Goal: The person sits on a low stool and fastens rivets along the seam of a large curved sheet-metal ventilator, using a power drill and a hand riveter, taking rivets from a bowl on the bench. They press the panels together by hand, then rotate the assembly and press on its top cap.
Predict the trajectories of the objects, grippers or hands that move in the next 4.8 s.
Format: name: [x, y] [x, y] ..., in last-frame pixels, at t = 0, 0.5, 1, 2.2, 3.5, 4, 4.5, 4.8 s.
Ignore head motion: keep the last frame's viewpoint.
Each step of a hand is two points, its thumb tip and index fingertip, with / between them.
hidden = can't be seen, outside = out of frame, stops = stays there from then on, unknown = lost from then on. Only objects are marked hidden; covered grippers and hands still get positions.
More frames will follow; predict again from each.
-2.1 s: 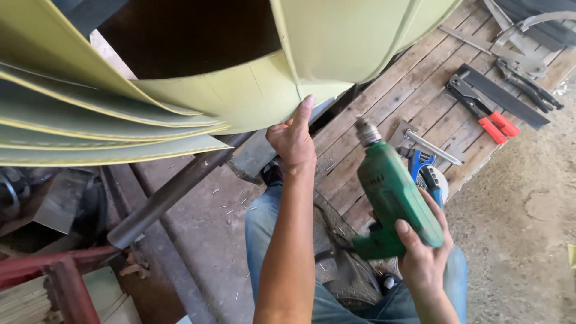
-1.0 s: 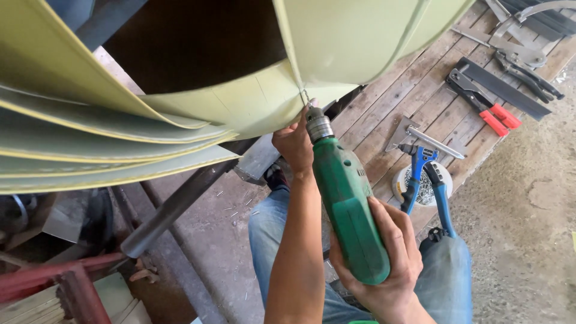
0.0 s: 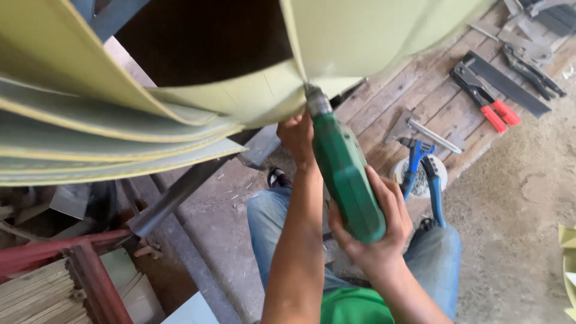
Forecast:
green power drill: [343, 169] [384, 195] [358, 157] [365, 145] stops
blue hand riveter: [421, 173] [421, 173] [421, 173] [353, 133] [296, 115] [290, 116] [294, 123] [307, 130]
olive-green sheet-metal turbine ventilator: [225, 70] [233, 71] [233, 70] [223, 51] [206, 43] stops
left hand: [309, 102]/[306, 100] [314, 96]/[309, 95] [309, 107]/[302, 101] [310, 102]/[304, 97] [333, 107]/[311, 114] [330, 107]/[308, 112] [330, 111]/[309, 119] [336, 116]/[317, 120]
right hand: [332, 211]/[368, 175] [387, 217]/[403, 198] [377, 158]/[365, 164] [324, 135]/[344, 116] [313, 155]/[321, 119] [316, 158]/[322, 119] [316, 157]/[324, 129] [309, 156]/[316, 127]

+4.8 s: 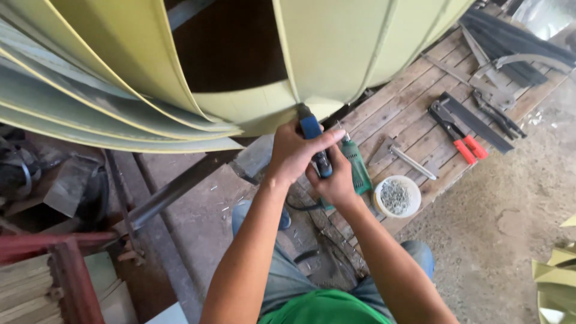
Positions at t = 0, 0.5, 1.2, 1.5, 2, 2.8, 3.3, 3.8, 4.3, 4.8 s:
blue hand riveter: [314, 140] [354, 207] [353, 240] [359, 228] [356, 222] [338, 221] [319, 215] [314, 214] [314, 212] [331, 210]
olive-green sheet-metal turbine ventilator: [234, 61] [215, 77] [239, 90] stops
left hand: [337, 132]/[320, 135] [314, 128]/[316, 132] [361, 247]/[336, 197] [353, 248]/[334, 243] [347, 240]/[329, 236] [346, 247]/[325, 237] [311, 232]/[297, 224] [308, 233]/[294, 226] [307, 236]/[294, 229] [329, 233]/[310, 229]
right hand: [308, 168]/[317, 143] [337, 227]/[339, 226] [356, 266]/[344, 255] [371, 248]/[368, 230] [408, 192]/[410, 189] [327, 238]/[323, 230] [359, 199]/[358, 193] [348, 196]/[348, 194] [338, 192]/[344, 192] [323, 233]/[322, 212]

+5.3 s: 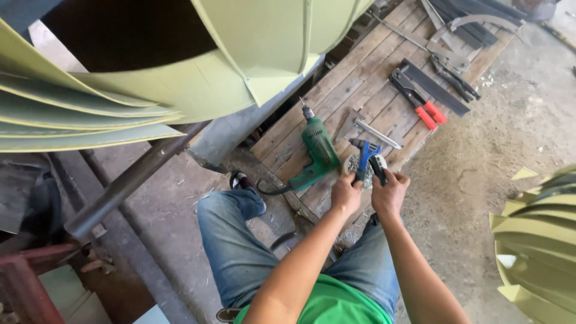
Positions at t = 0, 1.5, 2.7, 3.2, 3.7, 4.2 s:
blue hand riveter: [367, 162] [359, 170] stops
olive-green sheet-metal turbine ventilator: [176, 61] outside outside outside outside outside
left hand: [363, 182]/[357, 177] [78, 161]/outside [11, 133]/outside outside outside [29, 126]/outside
right hand: [376, 178]/[386, 170] [244, 103]/[259, 108] [223, 96]/[234, 104] [200, 93]/[221, 107] [91, 113]/[96, 70] [135, 105]/[141, 95]

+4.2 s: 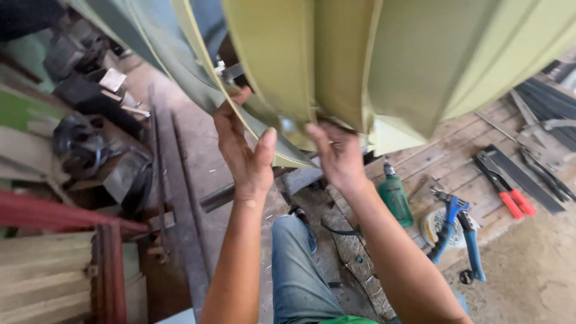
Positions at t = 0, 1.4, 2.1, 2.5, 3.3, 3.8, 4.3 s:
olive-green sheet-metal turbine ventilator: [320, 63] [305, 37] outside outside outside outside outside
left hand: [274, 131]/[238, 100] [312, 170]/[293, 152] outside outside outside outside outside
right hand: [307, 134]/[307, 128] [348, 155]/[368, 147] outside outside outside outside outside

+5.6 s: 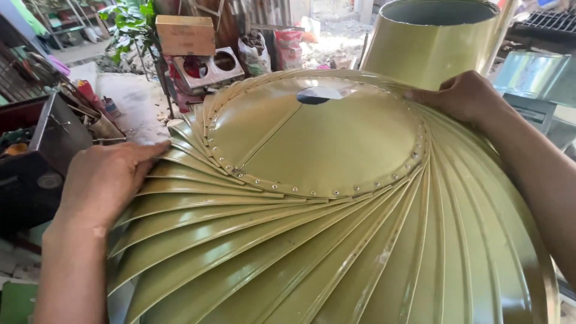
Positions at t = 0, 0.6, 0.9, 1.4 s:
olive-green sheet-metal turbine ventilator: [324, 207] [330, 212] stops
small flat metal strip: [320, 93] [332, 89] [319, 93] [310, 94]
left hand: [157, 160]/[169, 147] [158, 152]/[170, 145] [153, 153]/[167, 146] [140, 157]/[153, 152]
right hand: [411, 99]/[438, 108] [360, 92]/[356, 79] [356, 92]/[360, 94] [343, 95]/[354, 96]

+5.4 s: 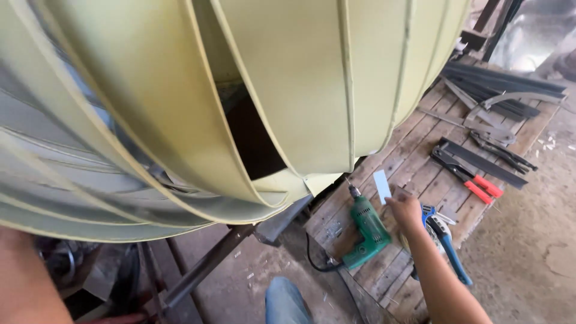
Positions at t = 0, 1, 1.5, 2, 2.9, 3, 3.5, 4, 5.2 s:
olive-green sheet-metal turbine ventilator: [229, 103] [202, 110] [198, 111] [156, 61] outside outside outside [251, 16] outside
small flat metal strip: [383, 186] [379, 217] [379, 217] hidden hidden hidden hidden hidden hidden
left hand: [11, 139]/[13, 123] outside [22, 117]/outside [73, 236]/[38, 222] outside outside outside outside outside
right hand: [388, 200]/[396, 200] [294, 76]/[327, 94] [293, 91]/[314, 98] [331, 181]/[334, 168] unknown

